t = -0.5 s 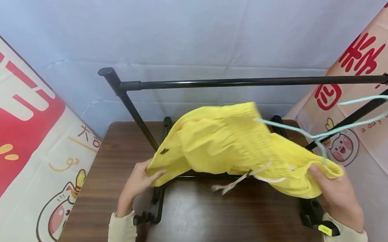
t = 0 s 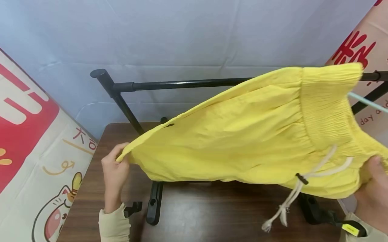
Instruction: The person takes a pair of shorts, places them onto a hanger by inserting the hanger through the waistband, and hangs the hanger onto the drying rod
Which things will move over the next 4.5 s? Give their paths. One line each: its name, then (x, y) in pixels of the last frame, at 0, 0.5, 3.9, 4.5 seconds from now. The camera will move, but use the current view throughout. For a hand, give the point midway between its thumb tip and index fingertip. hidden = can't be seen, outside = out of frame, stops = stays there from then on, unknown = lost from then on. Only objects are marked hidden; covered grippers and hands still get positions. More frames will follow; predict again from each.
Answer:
yellow drawstring shorts: (261, 134) (256, 166) (302, 141) (297, 149)
light blue hanger: (373, 104) (318, 143) (359, 100) (343, 108)
left hand: (135, 148) (174, 157) (153, 124) (153, 125)
right hand: (372, 146) (327, 171) (353, 147) (337, 153)

